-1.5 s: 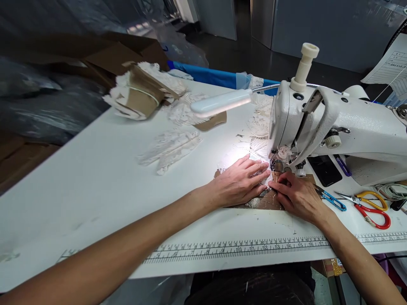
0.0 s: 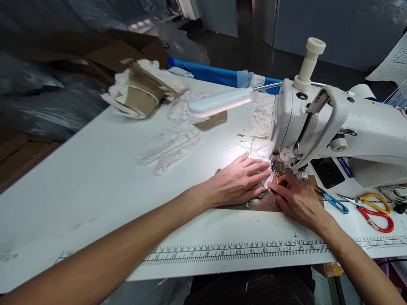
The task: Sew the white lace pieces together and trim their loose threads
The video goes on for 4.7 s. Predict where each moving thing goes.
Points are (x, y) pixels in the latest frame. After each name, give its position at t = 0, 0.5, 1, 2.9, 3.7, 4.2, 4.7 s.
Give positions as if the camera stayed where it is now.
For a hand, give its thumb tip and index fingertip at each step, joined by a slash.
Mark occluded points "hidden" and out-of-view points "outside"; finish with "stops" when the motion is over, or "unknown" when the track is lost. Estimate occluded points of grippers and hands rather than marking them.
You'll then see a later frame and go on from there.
white lace piece: (263, 176) (263, 176) (264, 178) (264, 174) (265, 174) (263, 167) (266, 165)
right hand: (278, 194)/(267, 184) (277, 193)/(267, 185) (280, 189)/(269, 180) (280, 188)/(268, 182) (277, 190)/(269, 181) (279, 185)/(271, 171) (284, 180)/(281, 179)

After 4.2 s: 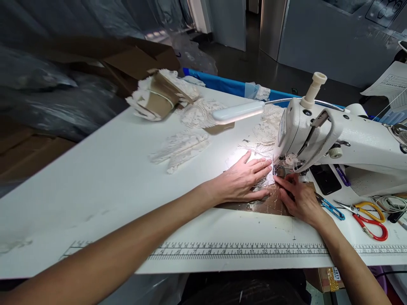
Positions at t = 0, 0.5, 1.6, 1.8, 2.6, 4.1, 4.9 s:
right hand: (280, 189)/(273, 176) (285, 185)/(282, 184) (277, 190)/(271, 182) (277, 191)/(270, 183) (278, 196)/(270, 189) (281, 191)/(271, 182) (280, 192)/(270, 181)

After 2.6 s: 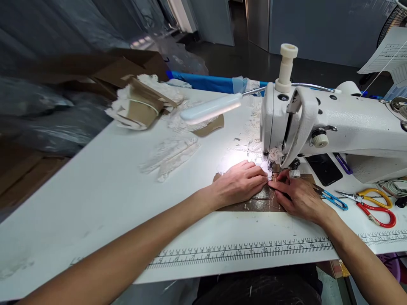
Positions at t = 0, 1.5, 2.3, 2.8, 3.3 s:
white lace piece: (262, 168) (260, 168) (254, 166) (251, 162) (248, 157)
right hand: (275, 192)/(267, 185) (279, 186)/(267, 179) (277, 188)/(266, 178) (274, 186)/(267, 173) (284, 167)/(281, 180)

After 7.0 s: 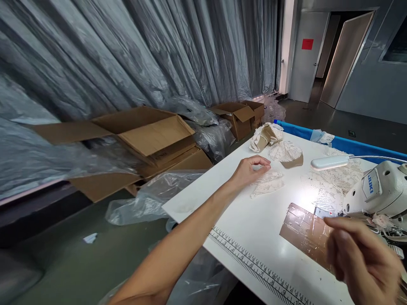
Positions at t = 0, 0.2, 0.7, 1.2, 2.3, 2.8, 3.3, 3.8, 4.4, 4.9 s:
white lace piece: (264, 175) (279, 179) (287, 253) (310, 259) (318, 227) (319, 231) (320, 227) (323, 229) (322, 225) (323, 222)
left hand: (272, 166)/(269, 168) (285, 186)/(281, 187) (295, 232)/(306, 230) (326, 234)/(307, 237) (339, 241)/(347, 243) (340, 240)/(336, 243) (339, 239)/(336, 246) (339, 241)/(342, 244) (338, 244)/(339, 245) (338, 237)/(336, 232)
right hand: (336, 234)/(323, 222) (295, 211)/(289, 214) (288, 249)/(293, 254) (327, 255)/(338, 272) (337, 244)/(330, 242) (349, 240)/(338, 232) (342, 247)/(331, 227) (351, 248)/(339, 237) (343, 259)/(330, 242) (344, 256)/(331, 241)

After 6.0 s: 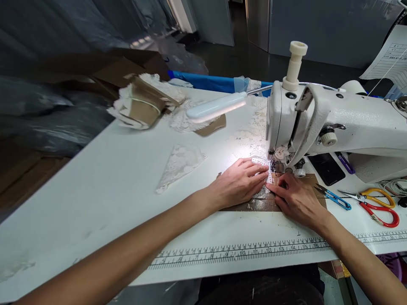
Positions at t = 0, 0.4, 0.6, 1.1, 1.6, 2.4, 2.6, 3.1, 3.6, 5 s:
white lace piece: (259, 174) (260, 172) (260, 172) (260, 164) (262, 168) (262, 165) (262, 164) (263, 161) (262, 165) (262, 165)
left hand: (266, 181)/(269, 178) (267, 179)/(269, 177) (266, 179)/(269, 177) (264, 177)/(267, 178) (267, 177)/(268, 177) (266, 168)/(265, 169) (263, 166)/(263, 164) (272, 176)/(267, 179) (271, 170)/(268, 174) (270, 179)/(266, 181)
right hand: (277, 195)/(266, 187) (278, 194)/(266, 187) (277, 193)/(266, 186) (276, 192)/(266, 184) (276, 191)/(267, 184) (282, 179)/(274, 169) (290, 177)/(282, 174) (285, 177)/(284, 177) (291, 175)/(284, 176) (286, 178)/(276, 174)

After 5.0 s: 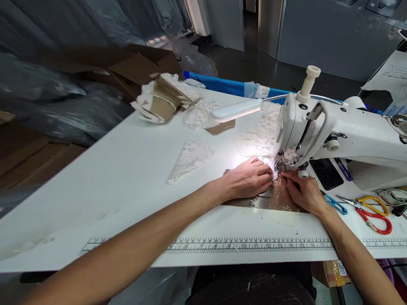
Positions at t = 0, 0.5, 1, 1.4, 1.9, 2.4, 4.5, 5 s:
white lace piece: (266, 166) (264, 162) (263, 157) (261, 154) (260, 154) (262, 154) (255, 155) (255, 155)
white lace piece: (189, 158) (189, 158) (189, 158) (189, 158) (189, 158) (189, 158) (192, 156) (216, 164)
left hand: (273, 179)/(268, 181) (270, 182)/(264, 184) (271, 180)/(266, 181) (271, 179)/(268, 176) (272, 178)/(271, 173) (265, 158)/(266, 159) (198, 146)/(199, 146) (215, 152)/(215, 153)
right hand: (287, 180)/(278, 175) (280, 187)/(272, 178) (281, 184)/(273, 174) (284, 176)/(277, 177) (291, 173)/(292, 179) (287, 181)/(283, 177) unknown

